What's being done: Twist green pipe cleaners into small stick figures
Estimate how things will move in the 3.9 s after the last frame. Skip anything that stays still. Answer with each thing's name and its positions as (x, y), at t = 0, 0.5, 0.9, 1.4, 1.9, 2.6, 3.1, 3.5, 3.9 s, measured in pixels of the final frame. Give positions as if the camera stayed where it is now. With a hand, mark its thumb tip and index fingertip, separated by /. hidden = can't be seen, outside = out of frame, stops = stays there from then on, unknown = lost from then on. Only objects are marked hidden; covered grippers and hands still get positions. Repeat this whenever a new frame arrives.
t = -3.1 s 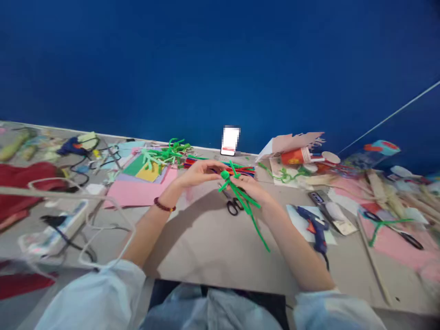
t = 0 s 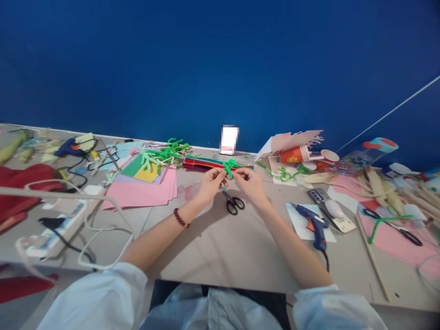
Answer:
green pipe cleaner stick figure: (228, 171) (230, 172) (229, 170) (230, 170) (232, 171) (229, 172) (231, 173) (233, 178) (237, 183)
left hand: (228, 171)/(226, 174) (228, 175)/(229, 176) (224, 172)/(226, 173) (224, 173)/(227, 172) (228, 174)/(229, 176) (228, 172)/(223, 176) (229, 173)/(230, 174) (232, 176)/(229, 178) (235, 181)/(233, 182)

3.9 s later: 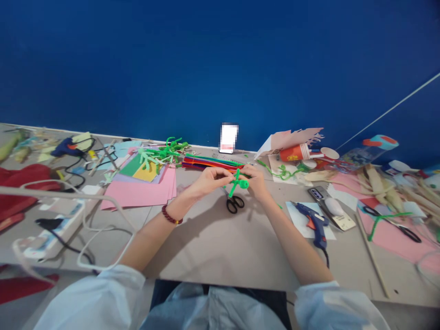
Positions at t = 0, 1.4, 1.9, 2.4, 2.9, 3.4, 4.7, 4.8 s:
green pipe cleaner stick figure: (237, 182) (234, 168) (237, 177) (233, 174) (232, 172) (232, 169) stops
left hand: (235, 180)/(233, 180) (228, 172)/(230, 170) (233, 174)/(235, 170) (231, 174)/(228, 173) (229, 172)/(225, 173) (229, 172)/(227, 174) (230, 169)/(228, 171) (231, 169)/(228, 171)
right hand: (236, 175)/(235, 176) (229, 179)/(231, 168) (236, 175)/(234, 172) (234, 173)/(235, 172) (234, 171)/(235, 173) (237, 169)/(239, 176) (232, 173)/(232, 175) (232, 173)/(234, 174)

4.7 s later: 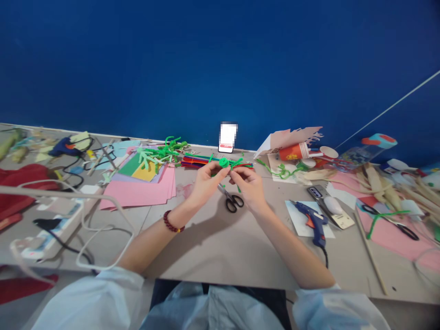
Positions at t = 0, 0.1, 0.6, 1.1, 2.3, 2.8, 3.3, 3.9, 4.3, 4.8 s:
green pipe cleaner stick figure: (228, 166) (228, 167) (231, 172) (231, 173) (235, 174) (236, 172) (235, 171) (231, 171) (230, 173) (231, 178)
left hand: (229, 168)/(227, 170) (230, 169)/(227, 170) (232, 171)/(224, 172) (231, 170)/(223, 171) (222, 178)/(228, 172) (232, 174)/(230, 174) (235, 174)/(231, 174) (235, 175)/(230, 177) (232, 169)/(230, 172) (232, 173)/(231, 173)
right hand: (231, 172)/(231, 174) (231, 172)/(233, 173) (234, 170)/(235, 174) (232, 171)/(233, 176) (235, 169)/(239, 173) (237, 168)/(241, 172) (238, 170)/(241, 174) (236, 176)/(236, 181) (233, 173)/(234, 175) (234, 174)/(235, 175)

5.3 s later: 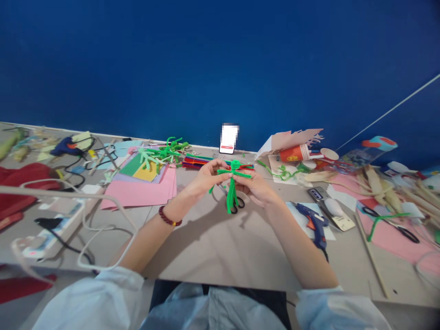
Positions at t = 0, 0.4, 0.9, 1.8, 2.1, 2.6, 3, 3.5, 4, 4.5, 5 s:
green pipe cleaner stick figure: (232, 180) (234, 176) (236, 168) (232, 167) (236, 173) (233, 180) (232, 173) stops
left hand: (233, 175)/(227, 168) (224, 169)/(221, 163) (233, 179)/(237, 171) (231, 171)/(228, 170) (235, 178)/(230, 177) (236, 180)/(231, 180) (235, 172)/(231, 169) (235, 173)/(231, 171) (234, 171)/(229, 170) (233, 170)/(229, 170) (235, 173)/(230, 172)
right hand: (233, 176)/(230, 174) (235, 172)/(237, 173) (237, 170)/(235, 171) (235, 178)/(230, 174) (234, 177)/(229, 164) (237, 181)/(236, 175) (238, 172)/(241, 174) (238, 174)/(239, 175) stops

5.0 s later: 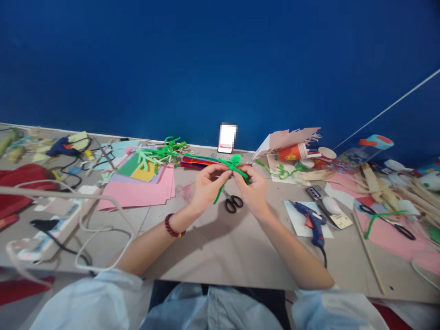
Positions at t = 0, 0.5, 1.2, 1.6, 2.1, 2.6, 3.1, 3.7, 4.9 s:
left hand: (233, 172)/(229, 171) (231, 177)/(232, 175) (233, 173)/(229, 172) (232, 171)/(227, 173) (231, 179)/(228, 182) (232, 173)/(229, 170) (232, 172)/(229, 172) stops

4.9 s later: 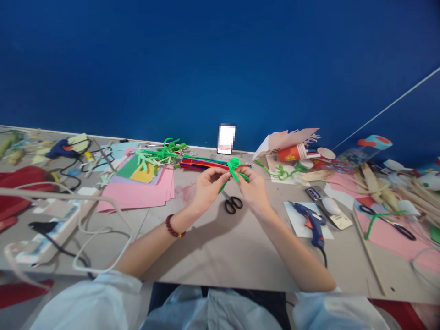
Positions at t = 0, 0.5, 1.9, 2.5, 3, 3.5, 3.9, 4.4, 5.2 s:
green pipe cleaner stick figure: (232, 171) (232, 170) (232, 170) (232, 170) (232, 170) (233, 172) (230, 167) (230, 170) (222, 169)
left hand: (232, 174)/(227, 175) (230, 174)/(230, 176) (228, 174)/(228, 175) (228, 175)/(228, 175) (228, 176)/(229, 176) (227, 178)/(231, 176) (228, 171)/(226, 170) (231, 174)/(228, 172) (225, 168)/(221, 168)

